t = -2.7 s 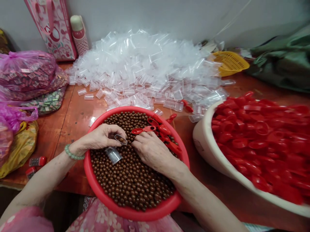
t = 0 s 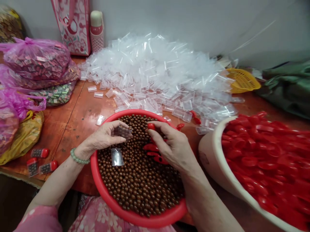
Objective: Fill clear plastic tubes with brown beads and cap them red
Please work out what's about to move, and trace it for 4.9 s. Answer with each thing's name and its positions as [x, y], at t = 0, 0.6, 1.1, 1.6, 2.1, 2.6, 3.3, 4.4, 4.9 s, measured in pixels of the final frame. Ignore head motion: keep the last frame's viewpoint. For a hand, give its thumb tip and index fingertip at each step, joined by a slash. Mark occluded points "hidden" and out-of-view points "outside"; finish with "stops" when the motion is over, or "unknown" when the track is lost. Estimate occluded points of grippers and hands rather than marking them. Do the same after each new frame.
clear plastic tube: [124, 133] [125, 141] [121, 134] [124, 134] [126, 134] [121, 131] [120, 130] [125, 133] [127, 134]
red plastic cap: [152, 127] [141, 136] [140, 138] [145, 141] [140, 140] [134, 135] [133, 137] [138, 117] [127, 124]
left hand: [129, 142]/[130, 131] [133, 153]/[134, 143] [129, 145]/[128, 135] [136, 144]/[132, 137] [140, 147]/[133, 135] [135, 141]/[128, 133] [131, 136]/[127, 131] [129, 137]/[134, 129] [134, 141]/[135, 134]
right hand: [149, 131]/[146, 127] [131, 144]/[129, 140] [134, 149]/[131, 140] [150, 119]/[145, 120] [149, 119]/[146, 130] [136, 122]/[138, 117] [130, 140]/[127, 129] [136, 119]/[143, 117] [125, 125]/[129, 124]

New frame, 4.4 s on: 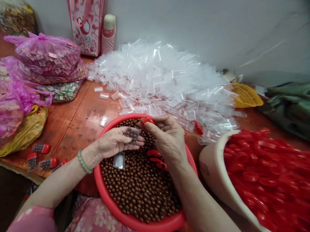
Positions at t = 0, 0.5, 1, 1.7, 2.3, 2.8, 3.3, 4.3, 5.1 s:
clear plastic tube: [132, 135] [133, 137] [131, 139] [130, 138] [128, 141] [127, 144] [129, 145] [133, 152] [54, 152]
red plastic cap: [147, 121] [135, 127] [131, 129] [132, 130] [132, 135] [128, 136] [132, 135] [132, 139] [62, 151]
clear plastic tube: [119, 161] [119, 161] [119, 161] [119, 161] [119, 161] [119, 161] [119, 161] hidden [121, 168]
left hand: [136, 140]/[141, 133] [140, 144]/[141, 138] [138, 144]/[140, 141] [135, 143]/[140, 139] [139, 146]/[141, 142] [136, 148]/[137, 146] [138, 142]/[137, 143] [141, 146]/[139, 144] [106, 125]/[108, 116]
right hand: [145, 123]/[152, 122] [133, 128]/[137, 127] [131, 131]/[134, 130] [131, 131]/[135, 130] [130, 142]/[133, 134] [131, 138]/[131, 140] [122, 158]/[129, 132] [122, 159]/[129, 131] [118, 166]/[118, 156]

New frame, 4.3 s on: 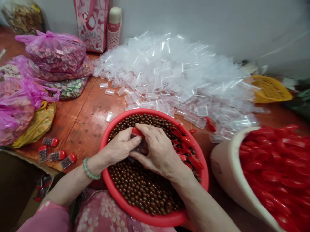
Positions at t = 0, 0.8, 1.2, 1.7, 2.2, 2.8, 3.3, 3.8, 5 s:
clear plastic tube: [138, 144] [61, 145] stops
red plastic cap: [137, 131] [68, 145] stops
clear plastic tube: hidden [127, 160] [131, 168] [131, 153] [136, 146] [134, 145] [132, 144] [148, 148] [149, 137]
clear plastic tube: [109, 117] [109, 117] [109, 117] [109, 117] [109, 117] [106, 117] [107, 123] [128, 141] [136, 146]
left hand: [147, 138]/[144, 137] [111, 120]/[113, 111] [114, 117]/[114, 119] [112, 121]/[113, 116] unknown
right hand: [127, 152]/[134, 124] [123, 159]/[123, 149] [134, 167]/[122, 165] [132, 156]/[130, 155] [145, 150]/[137, 146] [128, 153]/[122, 147] [133, 153]/[125, 142] [147, 156]/[140, 144] [151, 141]/[144, 133]

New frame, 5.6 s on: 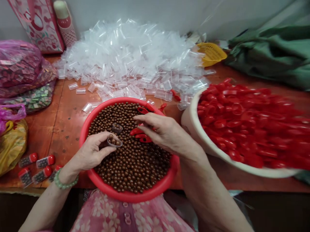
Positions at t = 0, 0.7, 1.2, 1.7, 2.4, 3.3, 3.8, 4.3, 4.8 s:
clear plastic tube: [113, 141] [119, 143] [108, 138] [107, 141] [107, 140] [98, 137] [103, 139] [107, 145] [103, 167]
red plastic cap: [144, 139] [142, 139] [136, 134] [112, 135] [108, 134] [99, 130] [107, 133] [105, 134] [76, 149]
left hand: [117, 147]/[119, 144] [123, 149]/[126, 142] [115, 150]/[117, 130] [117, 146]/[121, 140] [118, 143]/[120, 140] [107, 134]/[109, 133] [114, 138]/[116, 139] [115, 138]/[117, 142] [100, 148]/[110, 154]
right hand: [140, 127]/[131, 120] [145, 140]/[144, 141] [144, 137]/[140, 134] [120, 136]/[113, 135] [116, 136]/[112, 135] [114, 139]/[107, 129] [109, 144]/[107, 128] [107, 148]/[109, 132] [101, 173]/[100, 149]

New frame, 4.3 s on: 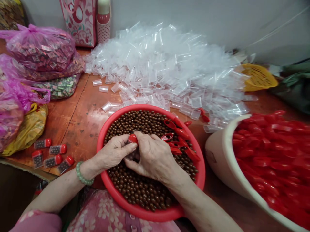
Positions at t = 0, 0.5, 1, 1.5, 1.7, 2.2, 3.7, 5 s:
clear plastic tube: [138, 135] [138, 135] [136, 133] [131, 142] [134, 140] [129, 138] [137, 145] [131, 147]
clear plastic tube: [133, 151] [126, 173] [65, 153] [66, 159] stops
red plastic cap: [133, 139] [95, 145] [69, 149] [72, 152] stops
red plastic cap: hidden [160, 144] hidden hidden hidden [162, 138] [147, 135] [132, 138]
left hand: [143, 146]/[140, 150] [124, 151]/[130, 160] [73, 149]/[70, 143] [136, 151]/[139, 130] [139, 147]/[144, 136] [133, 146]/[138, 131] [139, 151]/[147, 145] [143, 148]/[145, 147]
right hand: [127, 152]/[131, 136] [118, 177]/[120, 151] [137, 136]/[135, 128] [139, 146]/[133, 140] [150, 148]/[143, 138] [164, 147]/[163, 146] [145, 138]/[139, 130] [124, 153]/[131, 133]

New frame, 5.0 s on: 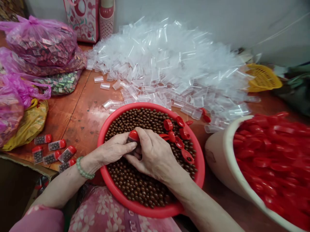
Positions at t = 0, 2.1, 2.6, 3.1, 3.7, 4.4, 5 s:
clear plastic tube: [133, 145] [53, 125] stops
red plastic cap: [134, 135] [58, 129] stops
clear plastic tube: [108, 104] [103, 99] [124, 126] hidden hidden [134, 134] [136, 145]
clear plastic tube: hidden [180, 109] [186, 117] [145, 113] [140, 130] [147, 132] [145, 133]
red plastic cap: [166, 137] [166, 137] [166, 137] [166, 137] [166, 137] [166, 137] [178, 135]
left hand: [145, 145]/[146, 145] [102, 101]/[104, 99] [116, 133]/[123, 123] [128, 137]/[127, 139] [125, 144]/[130, 146] [134, 144]/[139, 130] [144, 159]/[140, 145]
right hand: [125, 151]/[133, 130] [173, 109]/[172, 107] [182, 119]/[181, 114] [150, 121]/[145, 122] [147, 138]/[138, 134] [155, 138]/[148, 133] [186, 129]/[179, 123]

